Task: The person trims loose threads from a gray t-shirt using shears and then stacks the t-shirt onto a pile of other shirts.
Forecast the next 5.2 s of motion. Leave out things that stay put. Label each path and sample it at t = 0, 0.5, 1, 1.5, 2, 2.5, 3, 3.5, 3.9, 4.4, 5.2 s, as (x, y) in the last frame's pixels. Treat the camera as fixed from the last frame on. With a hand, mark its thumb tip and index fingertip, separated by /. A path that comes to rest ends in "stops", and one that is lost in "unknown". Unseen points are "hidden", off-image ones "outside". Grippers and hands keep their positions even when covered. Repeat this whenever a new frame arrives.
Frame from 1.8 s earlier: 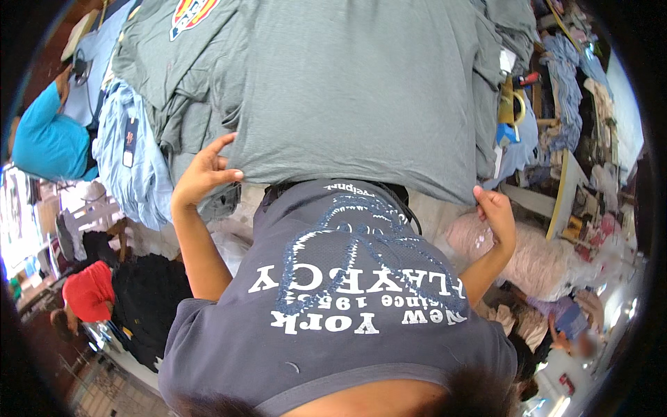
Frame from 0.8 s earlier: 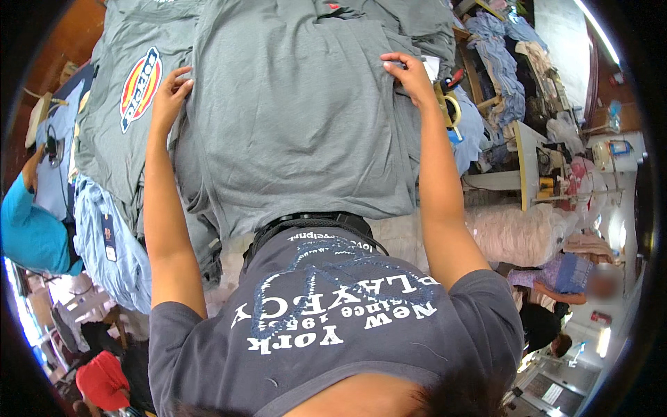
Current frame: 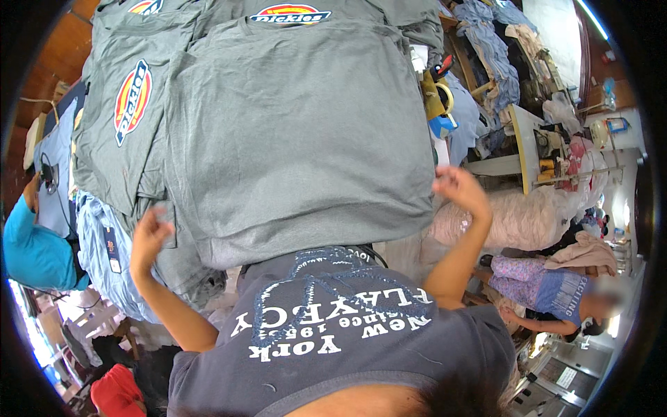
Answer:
gray t-shirt: (300, 141) (298, 132) (290, 119) (294, 132) (301, 135) (302, 156) (297, 147) (297, 147) (305, 141) (324, 135) (311, 136)
left hand: (170, 227)/(165, 213) (173, 47)/(166, 54) (144, 46)/(144, 49) (157, 116)/(149, 113) (208, 226)/(198, 222) (211, 277)/(200, 259) (258, 99)/(248, 69) (214, 92)/(188, 73) (244, 266)/(240, 238) (197, 234)/(198, 227) (121, 133)/(139, 121)
right hand: (436, 188)/(440, 178) (398, 31)/(401, 30) (408, 17)/(408, 19) (426, 89)/(427, 87) (426, 195)/(433, 196) (438, 232)/(445, 224) (284, 104)/(285, 71) (357, 69)/(366, 47) (440, 204)/(438, 205) (456, 208)/(457, 181) (484, 91)/(473, 85)

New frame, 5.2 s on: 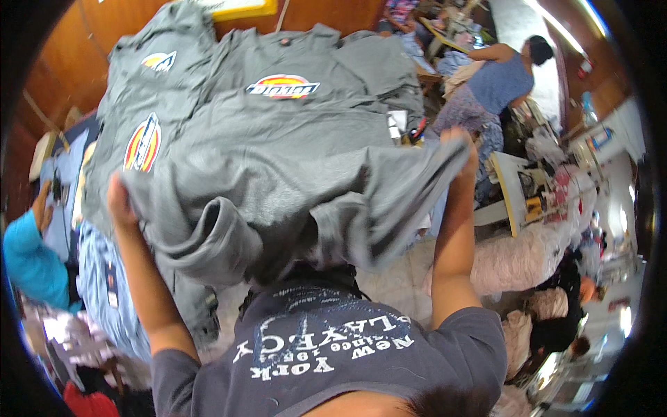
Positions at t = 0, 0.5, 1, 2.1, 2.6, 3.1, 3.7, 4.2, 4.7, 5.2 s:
gray t-shirt: (297, 203) (267, 166) (170, 161) (271, 188) (281, 204) (282, 187) (287, 176) (295, 184) (299, 175) (247, 155)
left hand: (135, 182)/(151, 175) (130, 179)/(143, 168) (23, 224)/(29, 201) (213, 264)/(200, 254) (107, 218)/(105, 204) (90, 41)/(94, 28) (209, 238)/(200, 218) (154, 239)/(156, 231) (233, 229)/(236, 226) (172, 169)/(167, 165)
right hand: (450, 148)/(439, 144) (432, 102)/(414, 101) outside (354, 150)/(355, 144) (454, 207)/(459, 197) (481, 30)/(477, 27) (392, 225)/(391, 203) (402, 230)/(404, 227) (382, 235)/(385, 230) (411, 212)/(410, 201)

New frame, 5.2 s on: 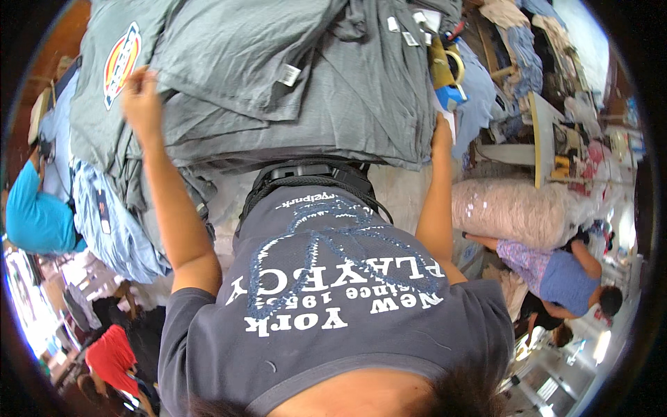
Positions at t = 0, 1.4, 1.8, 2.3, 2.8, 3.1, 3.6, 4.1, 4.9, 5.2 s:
gray t-shirt: (245, 47) (261, 43) (261, 41) (256, 39) (257, 37) (255, 36) (254, 34) (253, 35) (257, 35) (246, 34)
blue-handled shears: hidden (314, 113) (308, 110) (296, 105) (289, 102) (293, 103) (286, 99) (276, 98) (283, 83) (293, 72)
left hand: (153, 73)/(149, 71) (263, 105)/(258, 94) (262, 103)/(259, 93) (260, 102)/(257, 93) (250, 99)/(248, 88) (242, 94)/(241, 85) (237, 94)/(237, 86) (235, 95)/(233, 86) (239, 94)/(236, 86) (266, 91)/(265, 79)
right hand: (436, 126)/(436, 113) (328, 143)/(332, 110) (319, 142)/(321, 106) (306, 135)/(311, 98) (300, 131)/(304, 94) (305, 134)/(310, 100) (298, 131)/(301, 94) (287, 128)/(289, 90) (282, 118)/(296, 78) (294, 81)/(295, 54)

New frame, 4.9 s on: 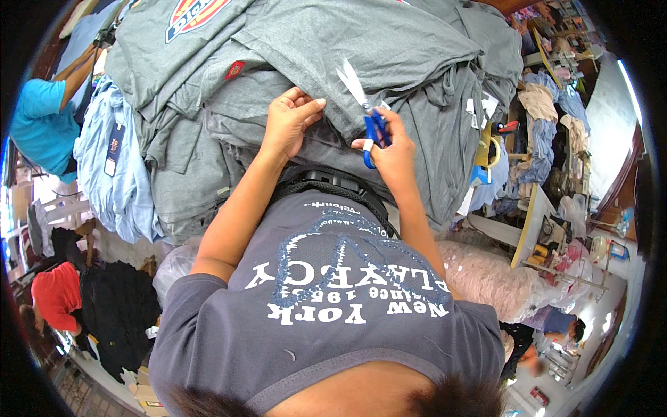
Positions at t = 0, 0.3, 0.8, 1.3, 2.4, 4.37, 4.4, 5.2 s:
gray t-shirt: (360, 52) (353, 47) (355, 89) (361, 66) (383, 61) (391, 62) (395, 64) (427, 114)
blue-handled shears: (369, 113) (386, 109) (499, 190) (512, 137) (474, 193) (478, 211) stops
left hand: (325, 101)/(322, 90) (357, 114)/(357, 101) (255, 144)/(250, 125) (246, 64)/(242, 63) (285, 52)/(281, 47) (340, 69)/(341, 49) (349, 69)/(349, 49) (325, 160)/(346, 134)
right hand: (354, 143)/(381, 114) (380, 116)/(394, 94) (487, 189)/(502, 188) (505, 138)/(516, 129) (464, 208)/(478, 196) (447, 121)/(452, 109) (448, 124)/(450, 114) unknown

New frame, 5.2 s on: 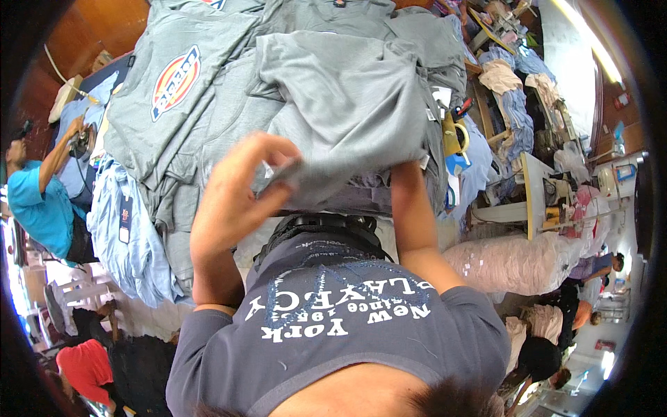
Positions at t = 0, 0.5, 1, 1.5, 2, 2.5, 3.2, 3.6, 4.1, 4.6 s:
gray t-shirt: (349, 115) (335, 129) (347, 156) (314, 173) (381, 121) (306, 98) (307, 104) (295, 95) (321, 124) (501, 47)
left hand: (286, 178)/(294, 153) (340, 143)/(341, 126) (313, 149)/(320, 129) (300, 168)/(323, 153) (201, 158)/(243, 159) outside (213, 180)/(216, 159) (130, 125)/(128, 115) (199, 103)/(216, 90) (117, 21)/(133, 7)

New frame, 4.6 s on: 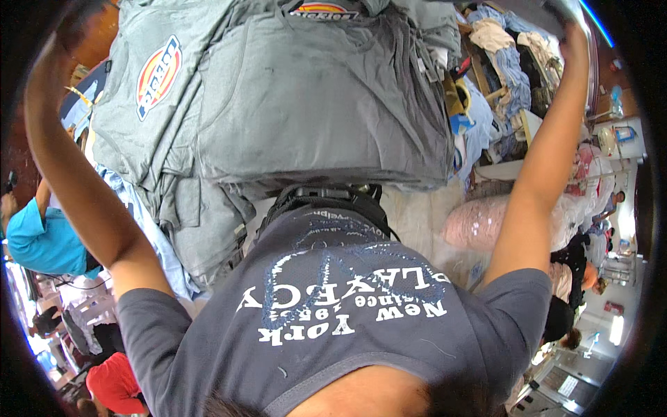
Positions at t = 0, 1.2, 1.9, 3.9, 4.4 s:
gray t-shirt: (500, 8) (317, 117) (335, 124) outside (318, 6)
left hand: (85, 30)/(99, 12) (207, 172)/(199, 158) (280, 182)/(307, 167) unknown
right hand: (557, 25)/(550, 17) (457, 165)/(462, 158) (404, 179)/(406, 158) unknown

